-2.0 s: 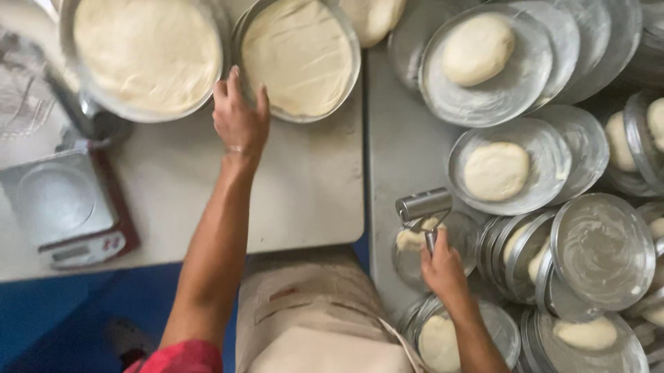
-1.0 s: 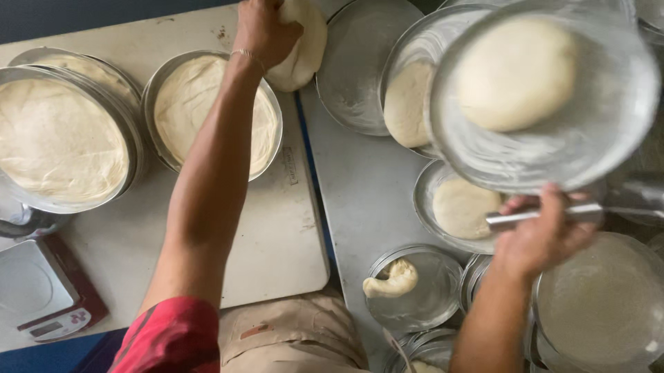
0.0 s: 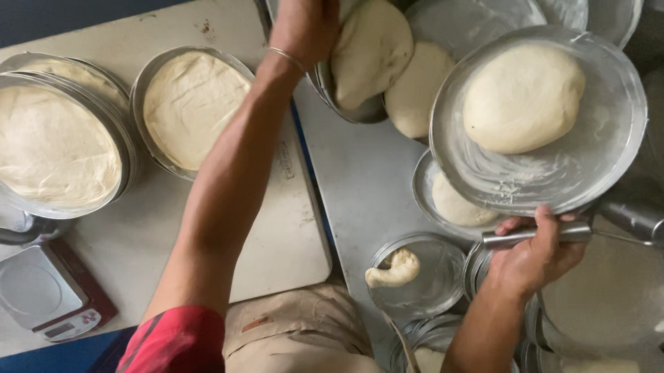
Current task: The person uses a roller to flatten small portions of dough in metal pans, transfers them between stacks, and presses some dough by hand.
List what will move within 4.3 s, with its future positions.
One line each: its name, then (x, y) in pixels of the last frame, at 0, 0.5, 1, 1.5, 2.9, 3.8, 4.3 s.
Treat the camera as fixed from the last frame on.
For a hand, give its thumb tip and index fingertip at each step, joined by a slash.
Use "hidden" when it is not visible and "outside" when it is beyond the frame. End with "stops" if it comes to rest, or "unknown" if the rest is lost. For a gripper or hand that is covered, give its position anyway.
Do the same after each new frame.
small steel dough roller: (597, 228) (597, 232) (518, 161) (346, 270) (370, 305) (383, 303) (308, 316)
round metal pan: (358, 52) (294, 97) (257, 255) (256, 277) stops
round metal pan: (537, 120) (534, 141) (427, 129) (385, 220) stops
pale dough portion: (369, 52) (301, 110) (257, 266) (262, 288) (270, 264) (234, 318) outside
plump dough ball: (523, 97) (523, 122) (407, 131) hidden hidden hidden (386, 185)
left hand: (311, 21)/(315, 6) (192, 82)/(189, 52) (212, 268)/(198, 251) (259, 314)/(247, 310) (222, 372)/(218, 360) (286, 301)/(281, 300) outside
right hand: (545, 207)/(560, 210) (544, 215)/(559, 218) (483, 154)/(498, 156) (321, 288)/(333, 284) (345, 322)/(355, 318) (357, 322)/(367, 317) (309, 342)/(325, 324)

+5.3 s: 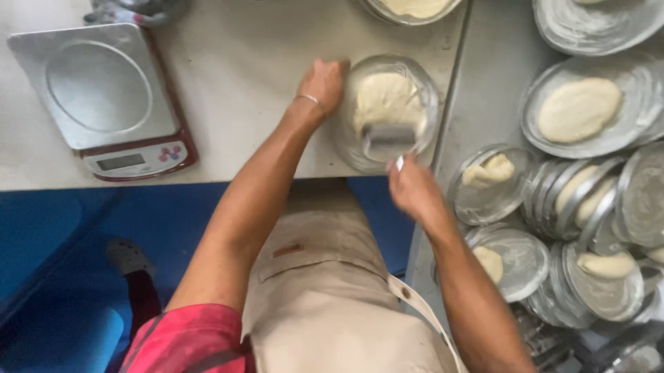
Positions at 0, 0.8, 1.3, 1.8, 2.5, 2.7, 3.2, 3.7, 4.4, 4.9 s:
small steel dough roller: (390, 143) (374, 173) (397, 140) (370, 171) (390, 89) (403, 89) (425, 139) (491, 76) (503, 84) (459, 135)
round metal pan: (386, 114) (390, 124) (393, 122) (385, 117) (387, 123) (384, 112) (399, 58) outside stops
round metal pan: hidden hidden hidden hidden hidden hidden outside outside outside (326, 62)
pale dough portion: (388, 106) (388, 106) (388, 106) (388, 106) (388, 106) (388, 106) (409, 52) outside stops
pale dough portion: hidden hidden hidden hidden hidden hidden outside outside outside (350, 84)
left hand: (334, 70)/(348, 59) (341, 87)/(348, 84) (332, 114)/(340, 79) (329, 103)/(335, 75) (331, 110)/(342, 87) (329, 104)/(339, 84) (336, 63)/(343, 24) outside outside (287, 91)/(266, 62)
right hand: (387, 177)/(404, 171) (374, 186)/(390, 184) (377, 167)/(384, 174) (367, 182)/(367, 196) (390, 110)/(407, 106) (401, 122)/(417, 111) (426, 165)/(430, 172) (486, 101)/(486, 109) (493, 111)/(488, 120) (448, 152)/(445, 161)

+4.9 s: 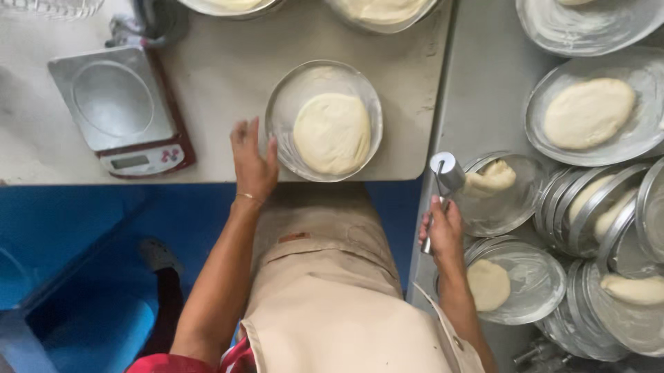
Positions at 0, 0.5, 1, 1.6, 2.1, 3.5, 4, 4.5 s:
small steel dough roller: (444, 181) (413, 196) (416, 198) (411, 202) (402, 200) (349, 184) (369, 119) (354, 175)
round metal pan: (324, 121) (324, 121) (324, 121) (324, 121) (324, 121) (337, 136) (363, 118) (369, 128)
pale dough portion: (332, 133) (307, 125) (295, 109) (276, 95) (265, 104) stops
left hand: (271, 140)/(253, 114) (341, 148)/(348, 113) (333, 132)/(337, 99) (337, 117)/(340, 85) (318, 88)/(311, 55) (296, 105)/(308, 86) (309, 126)/(311, 102) (323, 111)/(327, 94)
right hand: (433, 197)/(431, 206) (404, 212)/(404, 221) (408, 218)/(408, 227) (404, 221)/(403, 229) (393, 222)/(398, 225) (349, 203)/(370, 196) (357, 161)/(371, 153) (356, 206)/(362, 197)

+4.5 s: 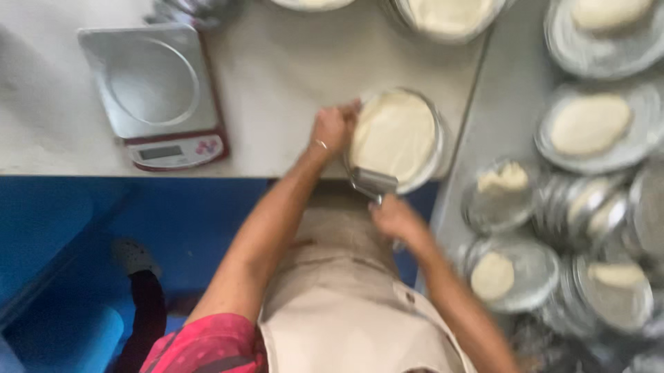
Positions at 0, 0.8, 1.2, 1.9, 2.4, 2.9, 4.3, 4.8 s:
small steel dough roller: (373, 186) (410, 183) (432, 171) (459, 188) (487, 184) (461, 201) (435, 220) (443, 221)
round metal pan: (394, 142) (383, 156) (380, 156) outside (413, 27) stops
round metal pan: (607, 29) (607, 29) (607, 29) (607, 29) (579, 12) (507, 98) (342, 139) (342, 139)
pale dough portion: (394, 137) (394, 137) (394, 137) outside (413, 32) stops
plump dough ball: (610, 10) (610, 10) (610, 10) (610, 10) outside (503, 81) (345, 119) (345, 119)
left hand: (353, 123)/(358, 107) (339, 119)/(346, 114) (339, 121)/(343, 118) outside (517, 36)/(494, 26) (409, 131)/(402, 88) (292, 145)/(282, 127) (238, 133)/(319, 152)
right hand: (376, 218)/(381, 208) (432, 200)/(432, 188) (446, 200)/(450, 180) (462, 223)/(466, 215) (481, 211)/(482, 209) (446, 226)/(446, 225) (416, 244)/(422, 237) (423, 242)/(428, 238)

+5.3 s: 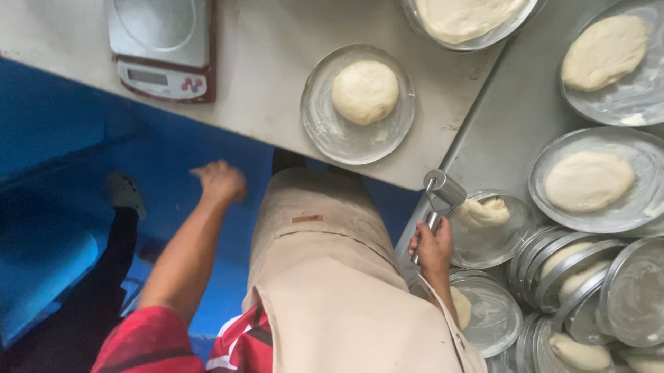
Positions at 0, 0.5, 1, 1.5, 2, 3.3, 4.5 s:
small steel dough roller: (441, 198) (451, 195) (452, 196) (439, 192) (385, 119) (374, 135) (403, 116)
round metal pan: (358, 105) (358, 105) (358, 105) (358, 105) (369, 86) (390, 92) (395, 104)
plump dough ball: (365, 92) (376, 97) (358, 95) (351, 91) outside stops
left hand: (246, 190)/(238, 177) (374, 106)/(363, 84) (373, 84)/(363, 45) (398, 111)/(405, 69) (350, 35)/(365, 33) (353, 53)/(364, 41) (344, 85)/(352, 67)
right hand: (420, 223)/(427, 218) (426, 219)/(433, 216) (427, 219)/(436, 217) (418, 225)/(434, 216) (372, 156)/(390, 147) (353, 160)/(371, 146) (373, 132)/(386, 129)

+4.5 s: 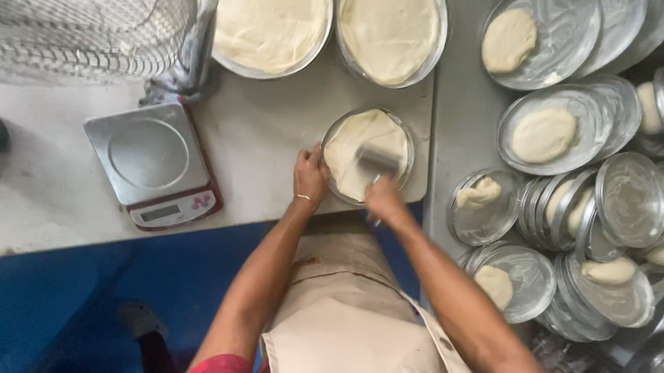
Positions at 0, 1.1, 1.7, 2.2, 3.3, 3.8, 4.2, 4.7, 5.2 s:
small steel dough roller: (378, 166) (470, 159) (461, 196) (423, 203) (416, 218) (407, 217) (365, 200) (346, 167) (341, 205)
round metal pan: (366, 156) (360, 33) stops
round metal pan: (541, 36) (524, 37) (448, 129) (352, 148) (352, 148) (352, 148) (341, 159) (335, 151) (328, 155)
pale dough portion: (509, 40) (489, 38) (425, 111) (320, 124) (351, 148) (346, 147) (335, 155) stops
left hand: (320, 159)/(322, 143) (468, 79)/(456, 69) (390, 148)/(388, 136) (298, 124)/(288, 108) (347, 148)/(339, 127) (366, 162)/(361, 128) (304, 127)/(304, 117) (301, 128)/(317, 119) (300, 118)/(314, 114)
right hand: (359, 187)/(367, 180) (463, 180)/(458, 186) (452, 207)/(448, 213) (415, 217)/(413, 224) (409, 232)/(407, 239) (401, 233)/(400, 240) (366, 221)/(373, 212) (348, 189)/(358, 186) (346, 219)/(358, 204)

